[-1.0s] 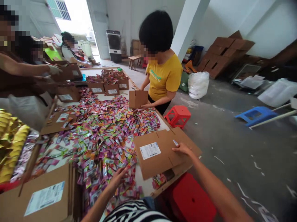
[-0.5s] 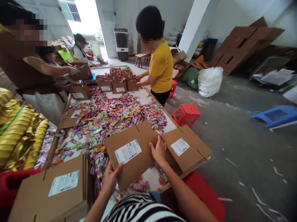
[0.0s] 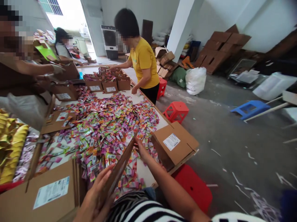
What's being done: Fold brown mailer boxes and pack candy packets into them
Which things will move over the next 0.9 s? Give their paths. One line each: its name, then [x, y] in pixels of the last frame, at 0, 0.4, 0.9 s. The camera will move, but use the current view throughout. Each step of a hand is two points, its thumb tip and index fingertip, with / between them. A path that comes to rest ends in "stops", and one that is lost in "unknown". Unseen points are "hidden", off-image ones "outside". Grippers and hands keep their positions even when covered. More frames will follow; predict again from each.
brown mailer box with white label: [119, 169] [127, 166] hidden
left hand: [110, 196]/[110, 174] [116, 194]/[123, 179] unknown

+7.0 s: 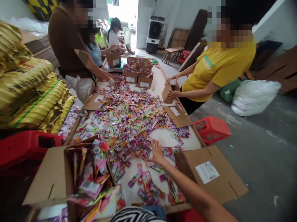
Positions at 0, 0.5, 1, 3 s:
brown mailer box with white label: hidden hidden [115, 163] [175, 132]
handful of colorful candy packets: hidden [139, 150] [135, 140] hidden
right hand: [148, 160]/[151, 141] [139, 153]/[137, 147] [128, 146]/[131, 144] [203, 147]/[202, 146]

